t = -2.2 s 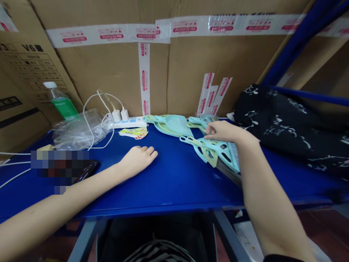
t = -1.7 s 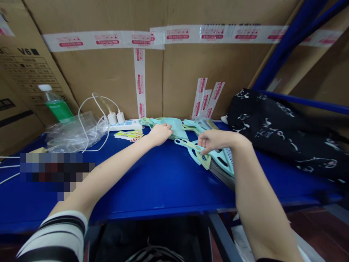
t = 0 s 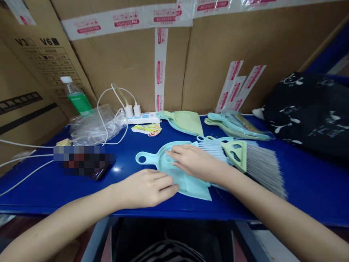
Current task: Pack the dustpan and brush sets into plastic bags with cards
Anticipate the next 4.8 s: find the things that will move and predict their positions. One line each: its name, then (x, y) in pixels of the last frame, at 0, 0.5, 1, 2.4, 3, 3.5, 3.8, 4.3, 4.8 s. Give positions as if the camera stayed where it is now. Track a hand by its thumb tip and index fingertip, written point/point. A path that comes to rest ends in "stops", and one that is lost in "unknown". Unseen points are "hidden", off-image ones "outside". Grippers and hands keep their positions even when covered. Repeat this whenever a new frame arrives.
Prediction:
light blue dustpan: (180, 173) (183, 176) (191, 180) stops
light blue hand brush: (203, 154) (192, 160) (191, 162) (192, 175) (190, 178) stops
left hand: (170, 187)/(173, 188) (148, 153)/(144, 158) (152, 154)/(157, 158) (160, 160)/(161, 166) (162, 161)/(163, 163) (162, 161)/(163, 164) (161, 161)/(163, 164) (163, 164)/(165, 165) (163, 165)/(164, 164)
right hand: (171, 163)/(167, 158) (162, 165)/(155, 159) (159, 166)/(153, 161) (174, 177)/(159, 160) (191, 206)/(163, 157) (195, 209)/(162, 158) (190, 204)/(163, 156) unknown

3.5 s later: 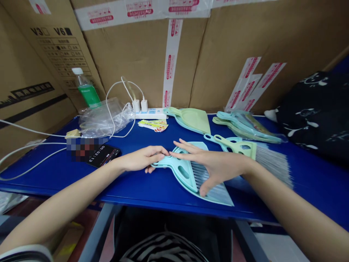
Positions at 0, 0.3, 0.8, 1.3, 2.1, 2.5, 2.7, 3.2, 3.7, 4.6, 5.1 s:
light blue dustpan: (197, 175) (198, 175) (197, 175) (197, 175) (197, 176) (197, 176) (197, 176) (191, 173) (184, 171) stops
light blue hand brush: (195, 172) (194, 172) (194, 173) (194, 173) (193, 174) (194, 173) (194, 173) (188, 169) (181, 167) stops
light green hand brush: (255, 153) (255, 153) (255, 153) (255, 153) (255, 153) (255, 153) (255, 153) (255, 153) (255, 153) (264, 152) (259, 150)
light blue hand brush: (233, 142) (233, 142) (233, 142) (233, 142) (233, 142) (233, 142) (233, 142) (233, 142) (233, 142) (243, 156) hidden
left hand: (168, 156)/(169, 159) (167, 155)/(168, 158) (169, 158)/(170, 159) (169, 159)/(169, 159) (169, 161)/(168, 159) (168, 161)/(168, 159) (165, 160)/(167, 160) (156, 156)/(161, 159) (150, 152)/(154, 157) (149, 152)/(152, 156) (148, 152)/(151, 156)
right hand: (199, 203)/(168, 152) (195, 198)/(168, 151) unknown

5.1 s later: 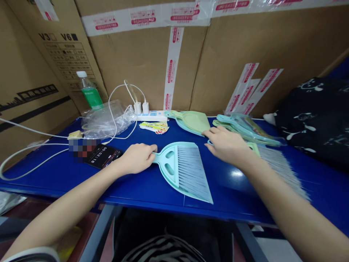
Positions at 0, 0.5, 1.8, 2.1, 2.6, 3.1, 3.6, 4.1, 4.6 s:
colorful label card: hidden hidden (166, 132) (181, 136) (189, 149) (192, 164) (193, 165) (194, 169) (194, 170)
right hand: (205, 143)/(201, 138) (190, 142)/(179, 144) (180, 132)/(178, 136) (189, 141)/(186, 146) (189, 159)/(193, 164) (192, 175)/(197, 177) (194, 171)/(190, 156) (194, 174)/(190, 158) (194, 175)/(190, 160)

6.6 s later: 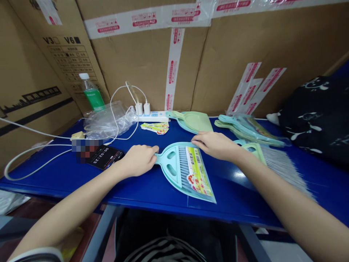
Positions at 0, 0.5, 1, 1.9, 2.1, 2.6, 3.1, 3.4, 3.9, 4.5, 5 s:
light blue dustpan: (185, 172) (186, 172) (186, 172) (186, 172) (186, 172) (187, 172) (188, 167) (188, 166) (191, 163) (194, 162) (195, 162)
light blue hand brush: (182, 168) (183, 168) (183, 168) (183, 168) (183, 168) (184, 168) (185, 163) (185, 162) (188, 159) (191, 158) (192, 159)
colorful label card: (198, 172) (198, 172) (198, 172) (198, 172) (198, 172) (199, 172) (199, 167) (199, 166) (203, 162) (206, 162) (207, 162)
clear plastic bag: hidden hidden hidden hidden hidden hidden hidden hidden (108, 122) (106, 122) (110, 114)
left hand: (151, 155)/(153, 158) (151, 156)/(153, 158) (151, 155)/(153, 158) (151, 155)/(153, 158) (151, 155)/(153, 158) (152, 156)/(154, 158) (146, 147)/(147, 148) (127, 134)/(128, 133) (126, 142)/(127, 139) (124, 138)/(125, 133) (131, 132)/(129, 129)
right hand: (194, 141)/(191, 146) (189, 148)/(190, 146) (189, 148)/(192, 147) (190, 148)/(193, 147) (189, 147)/(194, 148) (190, 141)/(190, 147) (193, 139)/(190, 145) (194, 139)/(190, 145) (201, 143)/(191, 144) (201, 141)/(196, 144) (199, 141)/(198, 144)

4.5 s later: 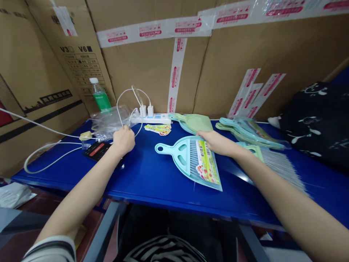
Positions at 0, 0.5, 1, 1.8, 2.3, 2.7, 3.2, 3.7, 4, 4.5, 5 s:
light blue dustpan: (195, 162) (196, 162) (196, 162) (196, 163) (196, 163) (195, 162) (203, 158) (208, 153) (210, 155) (210, 159) (210, 159)
light blue hand brush: (192, 158) (193, 159) (193, 160) (192, 160) (192, 159) (192, 158) (198, 155) (204, 151) (206, 152) (206, 156) (206, 156)
colorful label card: (207, 162) (208, 162) (208, 162) (207, 163) (206, 163) (206, 162) (215, 159) (222, 155) (224, 157) (222, 159) (222, 160)
clear plastic bag: (113, 122) (117, 115) (125, 120) (123, 119) (121, 118) (123, 118) (147, 127) (160, 148) (166, 160) (163, 154) (162, 149)
left hand: (129, 137)/(129, 133) (136, 132)/(134, 129) (130, 137)/(132, 137) (129, 140)/(130, 139) (128, 128)/(125, 128) (133, 126)/(133, 125) (149, 153)/(149, 156) (167, 170)/(167, 176) (169, 171)/(178, 176) (165, 163)/(167, 166) (160, 156)/(163, 159)
right hand: (202, 142)/(197, 145) (200, 142)/(199, 145) (199, 142)/(199, 145) (199, 143)/(198, 146) (201, 144)/(197, 146) (203, 143)/(197, 145) (206, 139)/(205, 141) (211, 133)/(211, 136) (212, 135)/(212, 138) (212, 139)/(212, 142) (213, 139)/(213, 142)

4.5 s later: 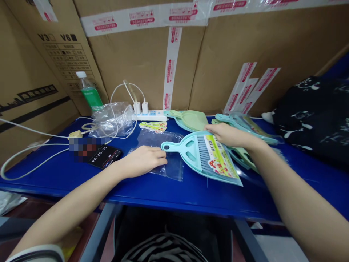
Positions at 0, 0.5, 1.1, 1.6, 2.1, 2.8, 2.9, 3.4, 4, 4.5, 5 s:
light blue dustpan: (207, 156) (206, 157) (206, 156) (203, 157) (196, 158) (191, 160) (191, 160) (189, 160) (186, 161) (182, 160) (177, 155)
light blue hand brush: (202, 154) (202, 154) (202, 153) (199, 154) (191, 155) (188, 156) (187, 156) (185, 157) (182, 158) (178, 157) (174, 152)
colorful label card: (219, 156) (218, 157) (219, 157) (215, 158) (207, 159) (203, 160) (203, 160) (200, 161) (197, 163) (192, 161) (187, 156)
left hand: (160, 163)/(163, 165) (155, 155)/(158, 159) (156, 165)/(166, 172) (157, 158)/(162, 162) (158, 163)/(170, 169) (138, 145)/(142, 148) (137, 144)/(140, 147) (143, 143)/(148, 143) (147, 144)/(145, 150) (142, 144)/(140, 151) (138, 142)/(135, 147)
right hand: (208, 136)/(208, 139) (209, 136)/(209, 139) (210, 134)/(210, 138) (208, 135)/(209, 138) (200, 137)/(200, 141) (197, 137)/(196, 142) (196, 138)/(196, 142) (195, 137)/(194, 143) (193, 135)/(190, 140) (188, 134)/(189, 139) (187, 142)/(181, 133)

